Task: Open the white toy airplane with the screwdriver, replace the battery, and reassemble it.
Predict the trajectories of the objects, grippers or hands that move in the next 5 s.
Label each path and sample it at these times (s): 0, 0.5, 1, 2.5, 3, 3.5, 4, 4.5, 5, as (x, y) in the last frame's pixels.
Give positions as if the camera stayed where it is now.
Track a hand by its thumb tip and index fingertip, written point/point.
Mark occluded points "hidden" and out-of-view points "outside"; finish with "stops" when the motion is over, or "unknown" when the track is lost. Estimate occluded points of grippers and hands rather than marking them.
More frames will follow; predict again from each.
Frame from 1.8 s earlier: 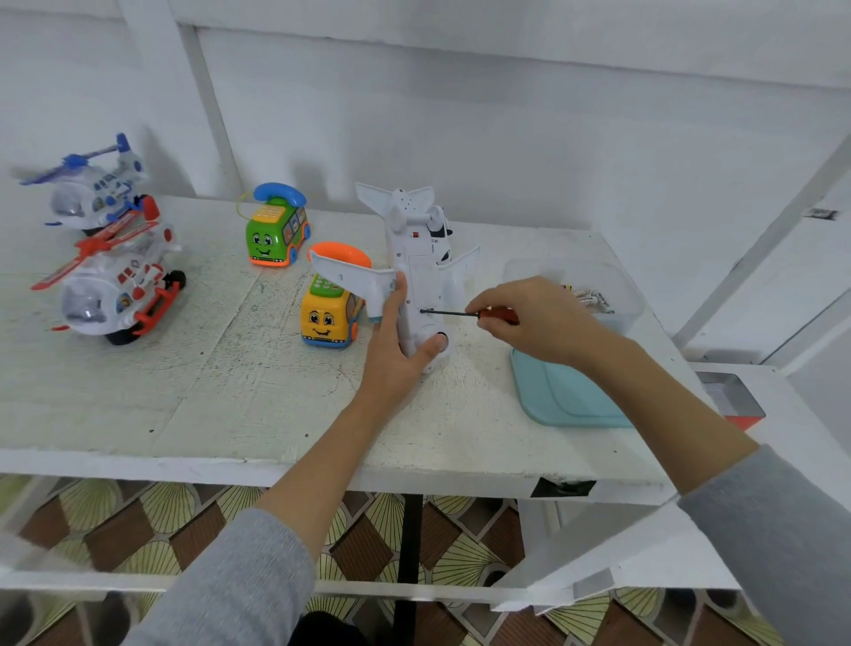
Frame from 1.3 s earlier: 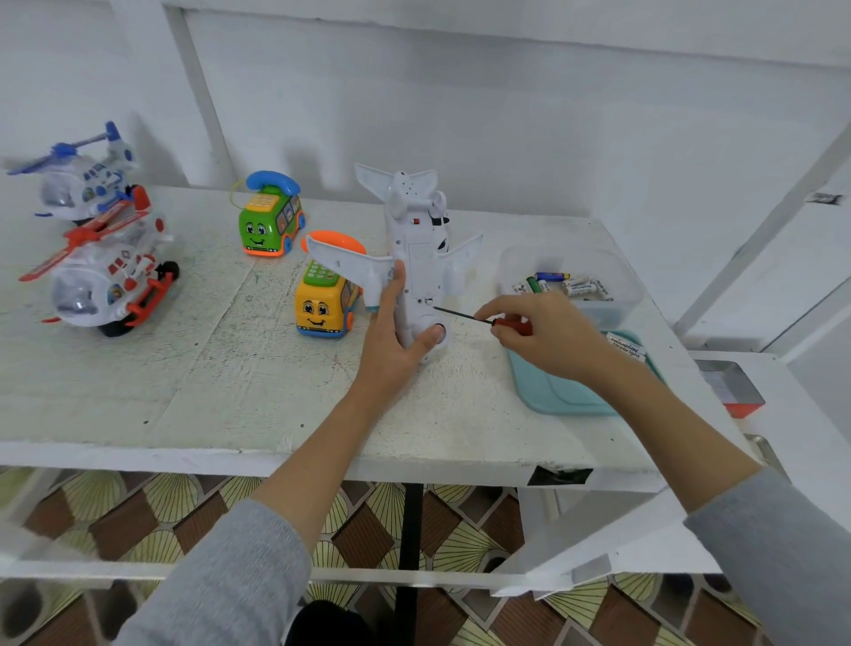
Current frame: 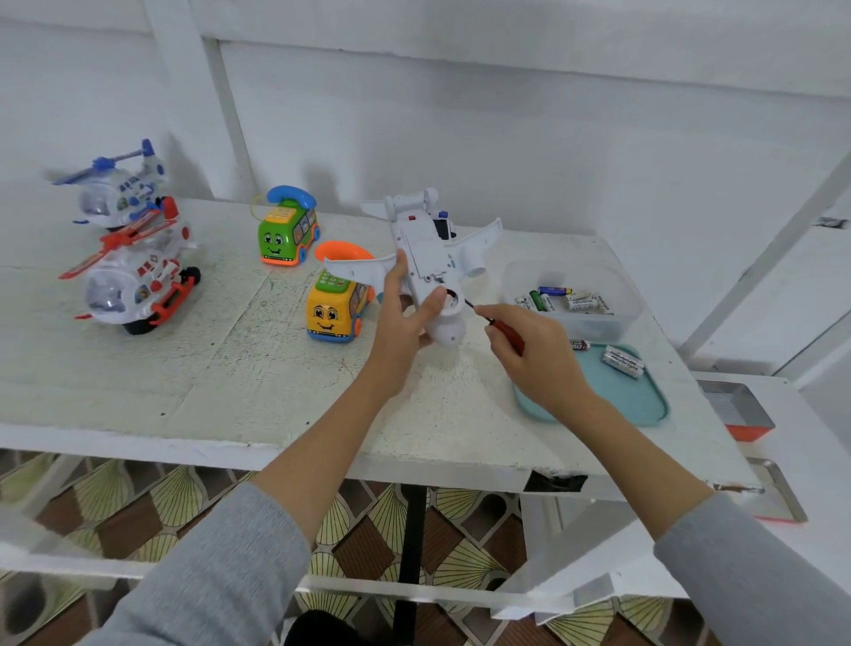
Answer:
white toy airplane: (428, 261) (432, 261) (438, 268) (435, 260) (420, 241) (444, 221) (529, 202) (590, 200) (591, 197)
red-handled screwdriver: (489, 321) (501, 315) (493, 309) (538, 322) (490, 377) (538, 353) (582, 247) (631, 244) (635, 250)
white battery cover: (428, 256) (432, 255) (442, 263) (488, 281) (443, 362) stops
white AA battery: hidden hidden hidden (441, 258) (428, 237) (451, 221) (536, 201) (600, 196) (597, 194)
white AA battery: hidden hidden hidden (432, 253) (419, 234) (443, 215) (528, 197) (594, 193) (593, 190)
left hand: (441, 288)/(407, 249) (441, 287)/(411, 252) (446, 299)/(418, 253) (444, 300)/(429, 230) (428, 283)/(410, 211) (445, 265)/(436, 192) (523, 249)/(523, 176) (598, 243)/(582, 174) (591, 236)/(584, 171)
right hand: (493, 325)/(477, 310) (509, 325)/(492, 309) (493, 313)/(475, 288) (526, 321)/(497, 290) (478, 382)/(450, 361) (539, 363)/(522, 350) (581, 250)/(568, 245) (633, 245)/(624, 241) (639, 249)/(626, 241)

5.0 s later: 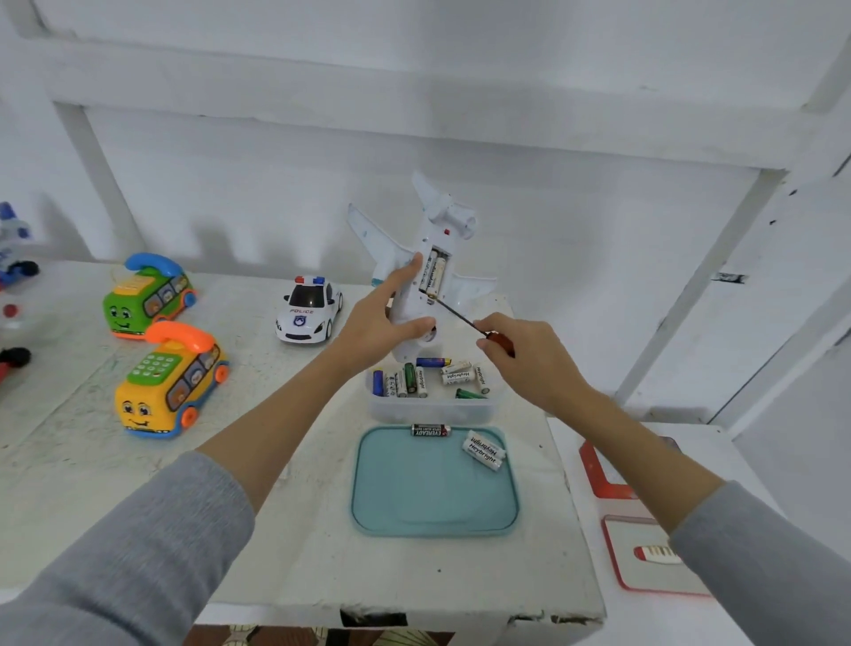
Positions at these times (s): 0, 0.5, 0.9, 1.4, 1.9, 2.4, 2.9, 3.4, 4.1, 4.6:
white toy airplane: (431, 276) (432, 276) (437, 286) (437, 289) (429, 279) (427, 281) (427, 284) (428, 270) (426, 255) (425, 271)
red-handled screwdriver: (481, 332) (494, 278) (498, 286) (502, 298) (489, 286) (490, 283) (506, 321) (464, 307) (449, 298) (483, 280)
white AA battery: (437, 273) (436, 280) (441, 295) (439, 306) (450, 377) (450, 377) (450, 377) hidden hidden hidden
white AA battery: (429, 270) (429, 275) (434, 289) (434, 299) (429, 282) (427, 283) (461, 383) stops
dark AA battery: hidden hidden hidden hidden hidden hidden (427, 286) (431, 266) (426, 250) (428, 270)
left hand: (435, 316)/(421, 249) (418, 320)/(427, 253) (416, 326)/(438, 267) (411, 333)/(433, 274) (417, 318)/(427, 259) (413, 321)/(428, 265) (406, 325)/(428, 270) (416, 310)/(426, 252) (421, 297)/(416, 242) (414, 311)/(421, 256)
right hand: (482, 333)/(474, 321) (494, 273)/(486, 266) (494, 282)/(489, 283) (501, 297)/(495, 297) (490, 287)/(483, 282) (489, 282)/(484, 281) (504, 318)/(498, 317) (470, 300)/(458, 301) (457, 307)/(451, 294) (483, 274)/(488, 271)

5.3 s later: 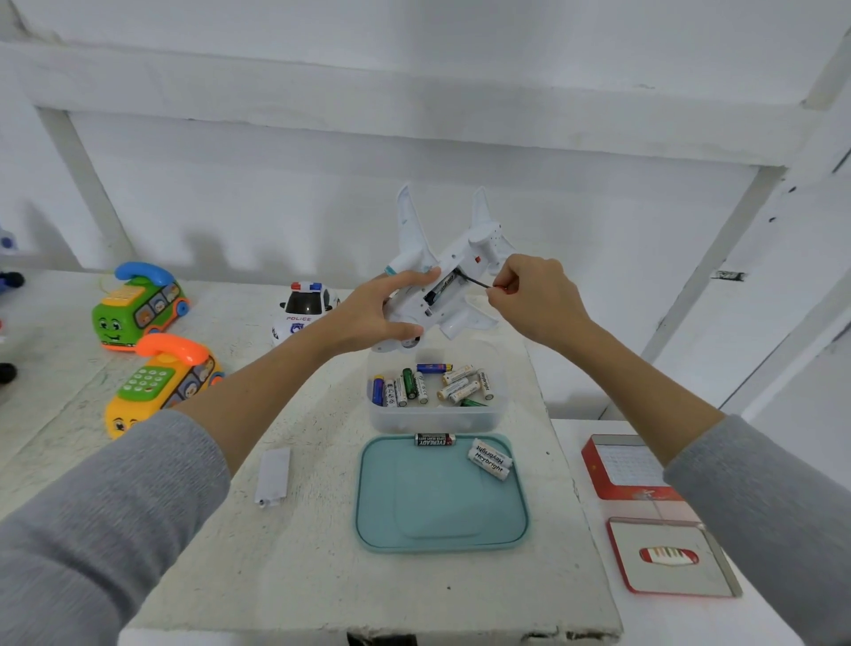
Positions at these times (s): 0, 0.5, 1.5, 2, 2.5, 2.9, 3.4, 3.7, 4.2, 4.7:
white toy airplane: (439, 285) (444, 296) (386, 287) (269, 340) (248, 354) (315, 298) (428, 297) (434, 300) (424, 299) (427, 304)
red-handled screwdriver: (495, 289) (504, 302) (462, 358) (306, 492) (290, 518) (306, 506) stops
white Energizer battery: (488, 464) (488, 464) (488, 464) (488, 464) (488, 464) (485, 463) (482, 462) (479, 469) (462, 297) (434, 300)
left hand: (424, 328)/(440, 270) (423, 337)/(444, 280) (376, 327)/(376, 268) (282, 378)/(254, 319) (261, 391)/(226, 339) (319, 344)/(291, 287) (429, 348)/(407, 283) (435, 351)/(413, 286) (430, 355)/(404, 283) (436, 365)/(409, 288)
right hand: (499, 287)/(498, 290) (511, 304)/(513, 310) (471, 357)/(469, 359) (327, 483)/(313, 476) (311, 508)/(295, 495) (407, 462)/(394, 446) (491, 480)/(484, 450) (490, 479)/(464, 454) (480, 295)/(470, 281) (434, 316)/(434, 306)

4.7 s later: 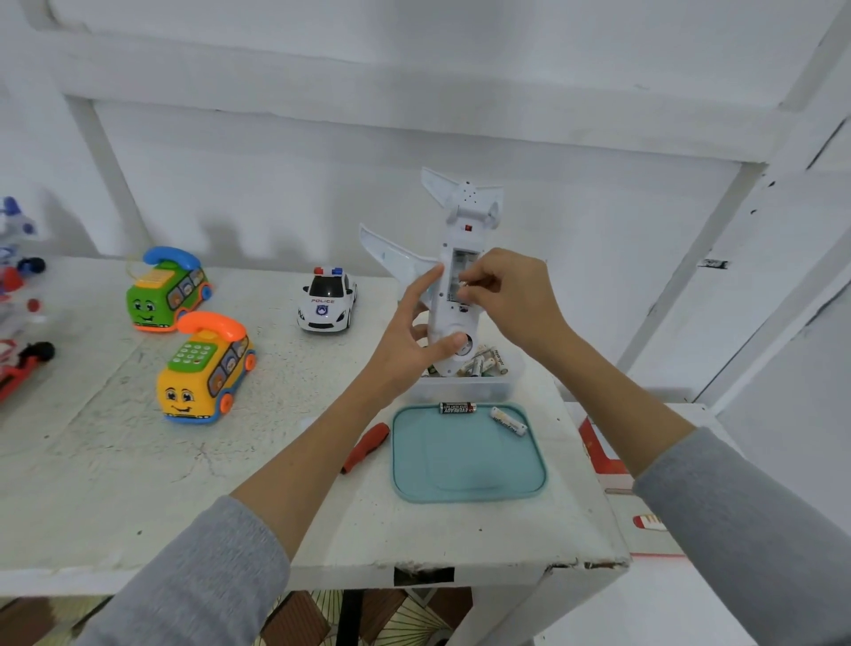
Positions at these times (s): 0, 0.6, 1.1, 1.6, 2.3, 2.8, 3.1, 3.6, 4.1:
white Energizer battery: (464, 277) (463, 266) (462, 265) (460, 264) (454, 278) (447, 274) (447, 272) (456, 272) (463, 268)
white Energizer battery: (508, 421) (508, 421) (508, 421) (508, 421) (505, 418) (513, 390) (503, 298) (467, 287) (472, 269)
right hand: (463, 292)/(464, 282) (467, 284)/(462, 271) (465, 278)/(463, 277) (464, 276)/(457, 276) (509, 429)/(507, 410) (524, 399)/(513, 388) (509, 305)/(507, 294) (472, 303)/(465, 287) (475, 291)/(467, 274)

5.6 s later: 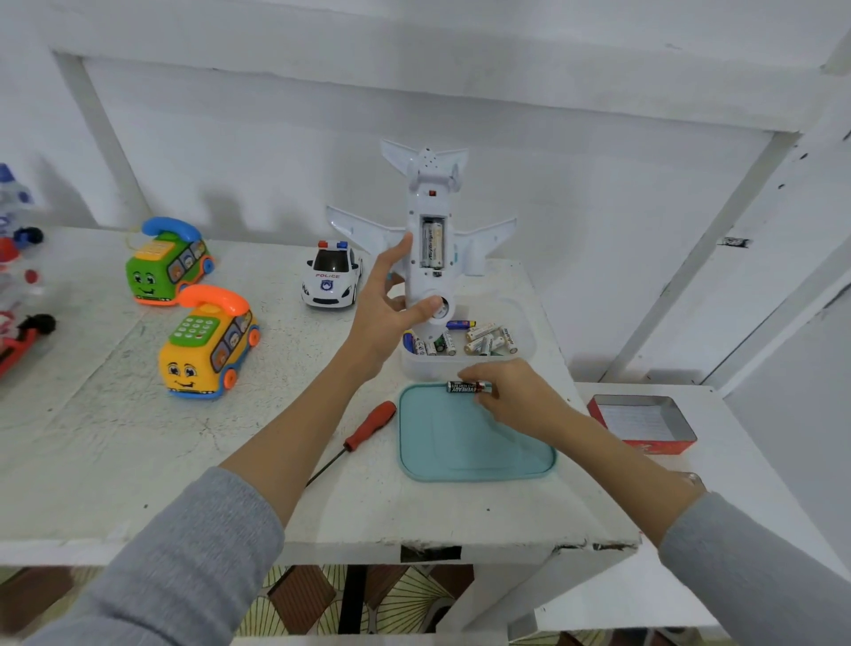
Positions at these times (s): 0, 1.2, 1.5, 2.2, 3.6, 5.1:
white toy airplane: (432, 248) (449, 255) (453, 258) (458, 255) (142, 252) (317, 311)
white battery cover: (316, 404) (316, 404) (316, 404) (316, 404) (297, 421) (311, 311)
white Energizer battery: (437, 242) (457, 263) (461, 267) hidden (130, 247) hidden
black Eveready battery: (467, 388) (455, 244) (455, 244) (453, 250) (120, 250) (303, 318)
left hand: (437, 302)/(411, 240) (461, 312)/(432, 243) (467, 315)/(436, 247) (470, 313)/(440, 245) (190, 315)/(112, 253) (341, 364)/(302, 313)
right hand: (480, 391)/(460, 369) (463, 243)/(446, 221) (453, 245)/(460, 226) (456, 247)/(457, 249) (303, 424)/(305, 404) (333, 325)/(323, 298)

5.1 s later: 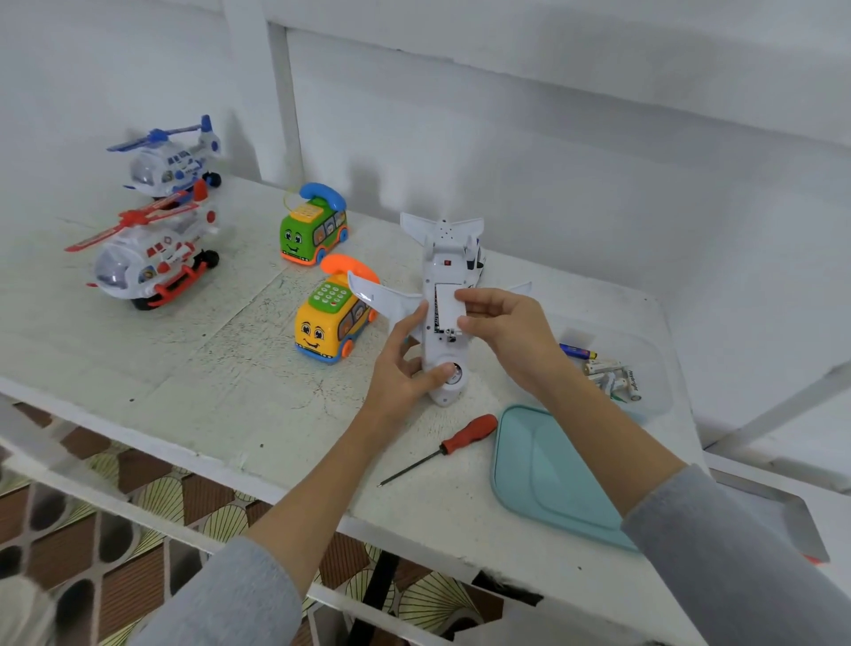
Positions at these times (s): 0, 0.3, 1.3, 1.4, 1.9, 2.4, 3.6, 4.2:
red-handled screwdriver: (443, 449) (443, 449) (443, 449) (443, 449) (443, 449) (443, 449) (443, 449) (453, 427)
left hand: (460, 367)/(432, 305) (461, 367)/(431, 305) (454, 367)/(430, 305) (454, 367)/(430, 305) (455, 366)/(432, 306) (454, 364)/(430, 305) (454, 351)/(426, 288) (443, 353)/(418, 292)
right hand: (458, 325)/(456, 295) (459, 325)/(454, 295) (457, 338)/(454, 294) (456, 336)/(454, 292) (451, 339)/(453, 293) (442, 332)/(451, 304) (471, 351)/(467, 343) (464, 431)/(457, 418)

